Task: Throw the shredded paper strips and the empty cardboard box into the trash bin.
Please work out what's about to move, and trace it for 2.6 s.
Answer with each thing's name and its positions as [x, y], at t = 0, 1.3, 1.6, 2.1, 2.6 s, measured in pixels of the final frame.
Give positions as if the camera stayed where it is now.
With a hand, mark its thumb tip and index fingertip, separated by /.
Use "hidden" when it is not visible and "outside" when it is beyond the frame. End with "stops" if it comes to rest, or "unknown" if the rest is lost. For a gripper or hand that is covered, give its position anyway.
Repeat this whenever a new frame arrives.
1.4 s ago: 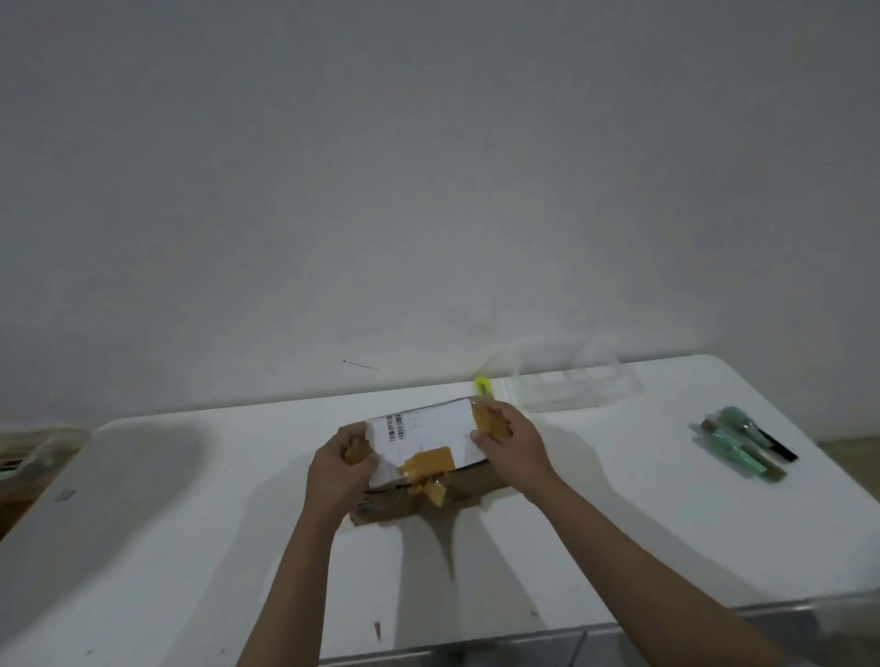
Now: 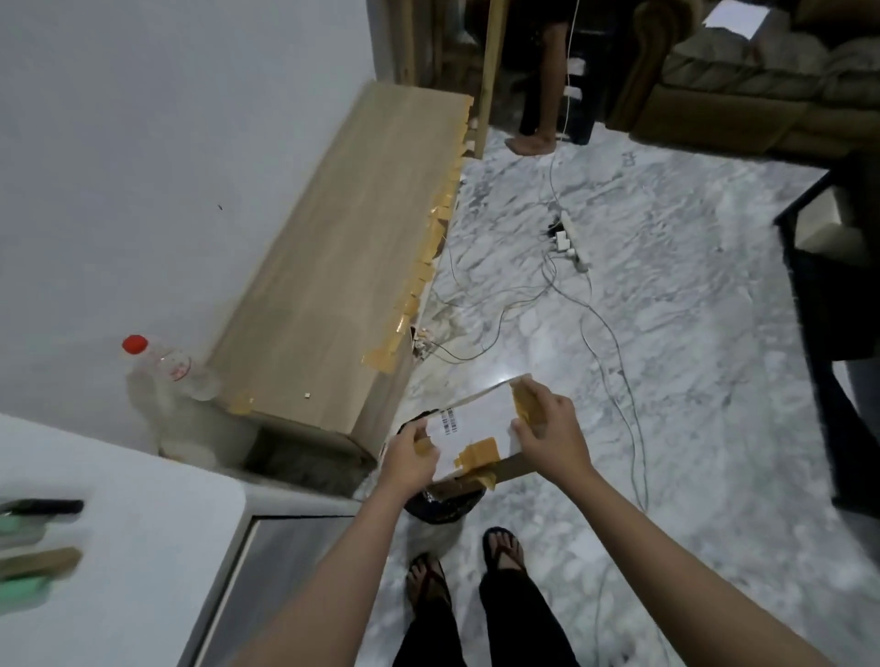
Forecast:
bunch of mint green and dark hand tools: [33, 550] [15, 547] [32, 514] outside outside
left hand: [437, 447]/[428, 424] outside outside outside outside
right hand: [514, 417]/[520, 377] outside outside outside outside

